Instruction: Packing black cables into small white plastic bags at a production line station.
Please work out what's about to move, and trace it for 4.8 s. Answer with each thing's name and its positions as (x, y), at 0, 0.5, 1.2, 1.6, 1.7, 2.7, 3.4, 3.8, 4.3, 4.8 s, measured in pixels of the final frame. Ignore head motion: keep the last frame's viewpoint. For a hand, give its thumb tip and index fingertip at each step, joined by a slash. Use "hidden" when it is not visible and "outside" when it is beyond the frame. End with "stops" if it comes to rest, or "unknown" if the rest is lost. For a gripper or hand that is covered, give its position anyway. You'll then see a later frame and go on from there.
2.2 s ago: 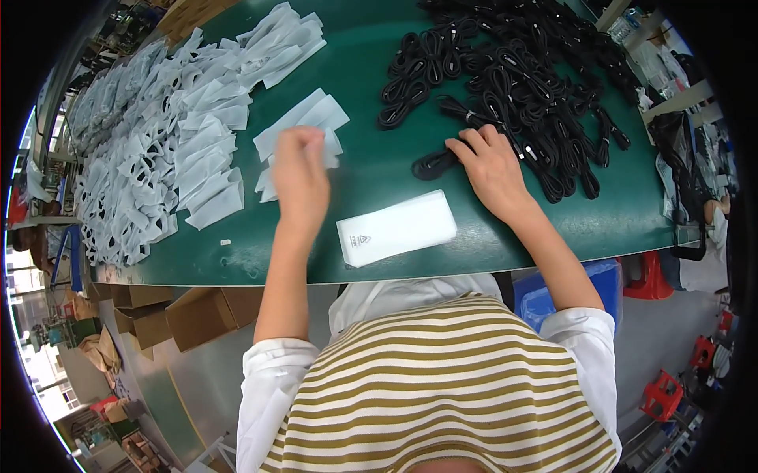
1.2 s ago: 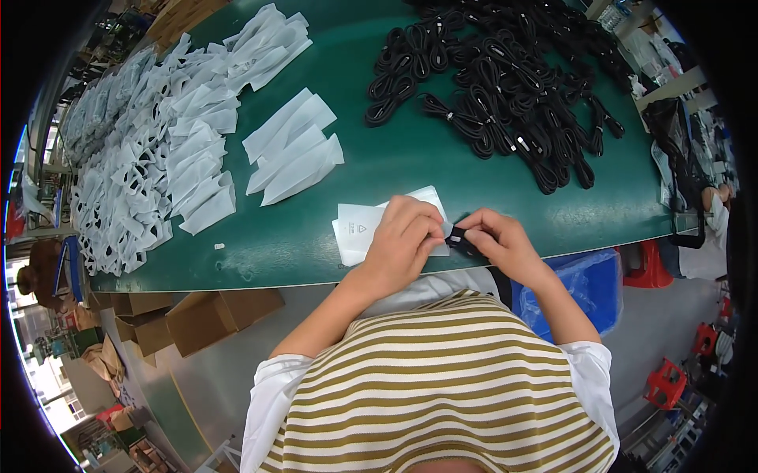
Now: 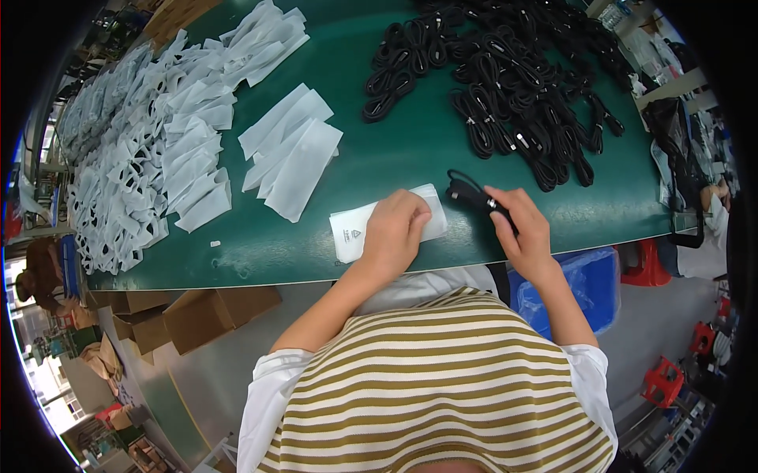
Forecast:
coiled black cable: (480, 200) (470, 231) (464, 232) (456, 221) (477, 201) (452, 235) hidden hidden hidden hidden
small white plastic bag: (381, 221) (375, 218) (377, 214) (372, 195) (365, 197) (380, 204) (405, 196) (333, 200) hidden hidden
small bunch of bagged cables: (282, 136) (282, 136) (282, 136) (282, 136) (282, 136) (282, 136) (282, 136) (282, 136) (283, 145) (291, 152)
left hand: (423, 216)/(422, 213) (420, 219)/(418, 215) (427, 228)/(425, 230) (409, 214)/(408, 213) (396, 208)/(393, 205) (421, 223)/(419, 219) (407, 194)/(399, 186) (341, 231)/(323, 194) (318, 187)/(284, 111) (296, 169)/(290, 139)
right hand: (495, 213)/(488, 189) (481, 234)/(469, 220) (474, 225)/(465, 230) (468, 225)/(468, 210) (485, 216)/(487, 197) (449, 244)/(447, 225) (423, 206)/(429, 186) (338, 153)/(325, 139) (303, 111)/(288, 94) (286, 105)/(286, 100)

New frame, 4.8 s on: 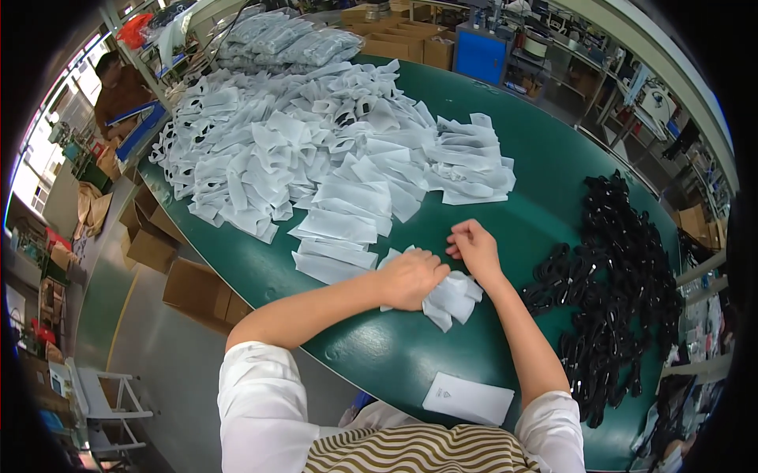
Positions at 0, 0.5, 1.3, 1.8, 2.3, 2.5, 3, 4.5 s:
small bunch of bagged cables: (436, 290) (368, 201) hidden hidden hidden hidden hidden hidden
bunch of bagged cables: (470, 161) (470, 161) (470, 161) (462, 173) (457, 217) (457, 224) (458, 232) hidden
coiled black cable: hidden hidden hidden hidden hidden hidden (468, 299) (475, 163)
left hand: (423, 298)/(439, 274) (348, 207)/(358, 174) (353, 271)/(348, 203) (464, 276)/(451, 261) (474, 222)/(462, 238) (468, 207)/(461, 226) (467, 213)/(446, 207) (326, 153)/(331, 152)
right hand: (450, 239)/(450, 231) (390, 191)/(398, 177) (443, 169)/(452, 143) (451, 146)/(463, 127) (464, 191)/(479, 181) (465, 200)/(476, 189) (475, 200)/(472, 195) (483, 160)/(469, 159)

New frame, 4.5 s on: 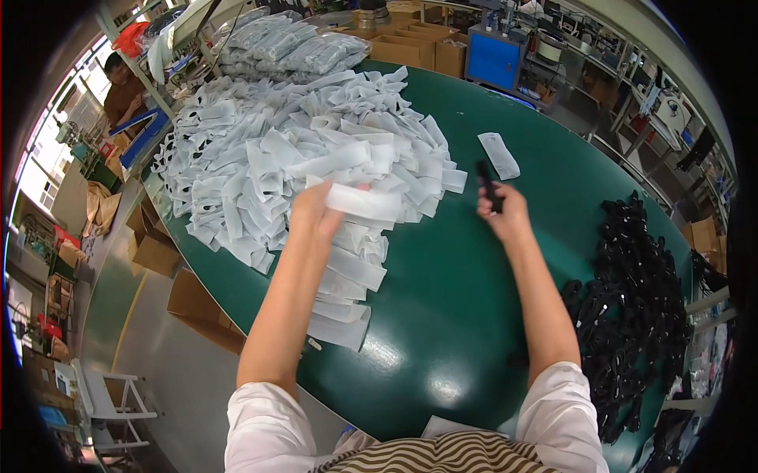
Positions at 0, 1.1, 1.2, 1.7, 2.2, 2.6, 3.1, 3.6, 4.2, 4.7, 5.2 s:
white bag with cable inside: (499, 156) (337, 137) (335, 138) hidden hidden hidden hidden hidden hidden hidden hidden
coiled black cable: (489, 187) (362, 141) (366, 140) (490, 289) (459, 209) (443, 188) (462, 175) (504, 268) (502, 290) (487, 305) (469, 317)
small white plastic bag: (362, 203) (368, 309) (368, 304) (354, 276) (405, 322) (407, 189) (431, 204) (475, 292) (448, 344) (444, 358) (430, 368)
white bag with cable inside: hidden hidden hidden (424, 204) (424, 204) (433, 224) (444, 240) (459, 281) (475, 352) (470, 382) (450, 367)
row of bagged cables: (347, 284) (340, 256) (343, 255) (347, 254) (335, 265) stops
left hand: (326, 179)/(332, 176) (340, 304)/(347, 274) (341, 298)/(349, 270) (328, 273)/(333, 255) (388, 308)/(400, 293) (415, 185)/(405, 170) (432, 211)/(426, 183) (477, 286)/(483, 252) (469, 294)/(478, 274) (460, 306)/(480, 307) (437, 306)/(453, 312)
right hand: (498, 185)/(483, 182) (367, 138)/(373, 119) (365, 153)/(370, 134) (479, 303)/(482, 292) (454, 214)/(465, 203) (431, 202)/(439, 195) (446, 192)/(451, 189) (501, 281)/(515, 276) (485, 310)/(498, 281) (478, 313)/(488, 292) (463, 328)/(467, 312)

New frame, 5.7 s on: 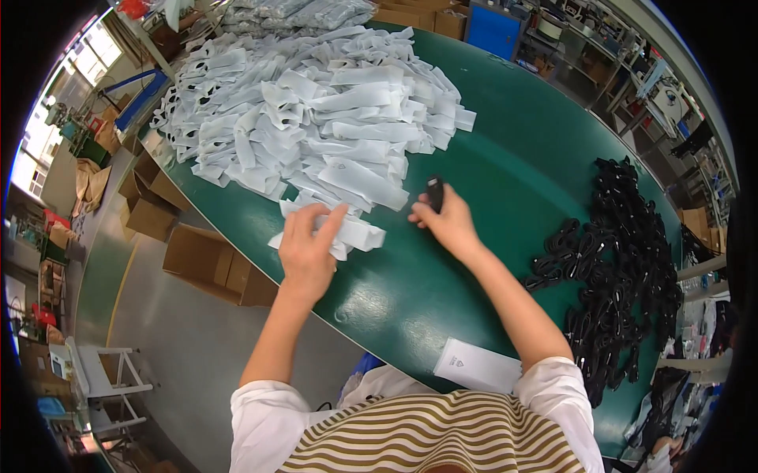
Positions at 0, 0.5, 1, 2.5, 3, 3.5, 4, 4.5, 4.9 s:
coiled black cable: (435, 197) (355, 176) (364, 155) (529, 307) (506, 334) (493, 345) (510, 337) (501, 317) hidden
small white plastic bag: hidden hidden hidden (446, 306) (425, 291) (450, 304) (461, 305) (482, 323) (493, 319)
row of bagged cables: (349, 195) (330, 205) (343, 179) hidden hidden hidden hidden hidden hidden
large heap of bagged cables: (308, 112) (308, 112) (306, 106) (360, 148) stops
left hand: (328, 240)/(343, 209) (331, 221)/(344, 185) (342, 201)/(349, 160) (410, 259)/(389, 233) (449, 326)/(452, 324) (473, 325)/(473, 323) (488, 324)/(488, 322) (500, 303)/(499, 307) (521, 302)/(527, 294)
right hand: (413, 202)/(423, 196) (349, 190)/(352, 175) (366, 165)/(372, 134) (521, 321)/(525, 304) (506, 345)/(516, 327) (501, 358)/(503, 342) (505, 345)/(522, 328) (491, 331)/(512, 311) (503, 312)/(510, 308)

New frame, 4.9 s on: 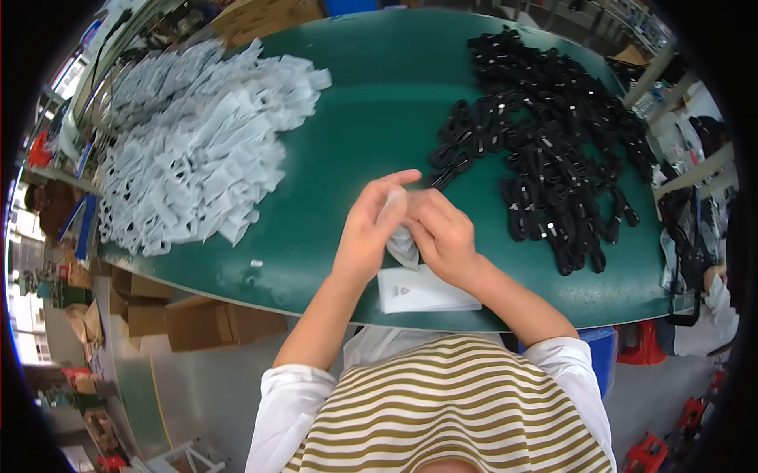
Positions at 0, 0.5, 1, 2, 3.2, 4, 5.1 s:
small white plastic bag: (399, 231) (330, 165) (316, 162) stops
pile of coiled black cables: (545, 136) (550, 136) (520, 133) (516, 127) (517, 126) (519, 124) (494, 167)
left hand: (406, 197)/(415, 188) (320, 176)/(319, 150) (434, 303)/(455, 268) (340, 307)/(343, 313) (396, 195)/(394, 200) (388, 190)/(385, 194) (363, 272)/(359, 275)
right hand: (403, 219)/(404, 211) (578, 155)/(589, 143) (520, 132)/(537, 128) (612, 246)/(624, 242) (575, 159)/(587, 155) (602, 116)/(599, 112) (565, 87)/(562, 81)

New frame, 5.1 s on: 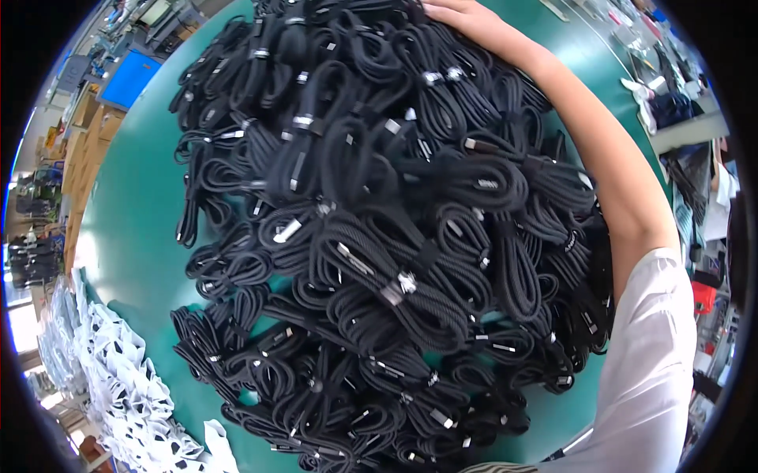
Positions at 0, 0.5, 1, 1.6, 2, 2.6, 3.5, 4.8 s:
large heap of bagged cables: (124, 390) (124, 390) (124, 390) (124, 390) (124, 390) (124, 390) (124, 390) (157, 395)
pile of coiled black cables: (385, 236) (396, 274) (387, 253) (367, 214) stops
coiled black cable: hidden hidden hidden (367, 434) outside outside hidden hidden
small white plastic bag: hidden hidden hidden outside (339, 470) outside (236, 460) hidden
left hand: (337, 390)/(336, 393) (346, 428)/(344, 429) (314, 472)/(312, 471) outside (376, 463)/(372, 463) outside outside (225, 455)/(182, 464)
right hand: (422, 12)/(410, 4) (668, 131)/(641, 106) (630, 227)/(638, 200) (371, 435)/(383, 433) outside outside (259, 433)/(258, 429) (190, 453)/(168, 439)

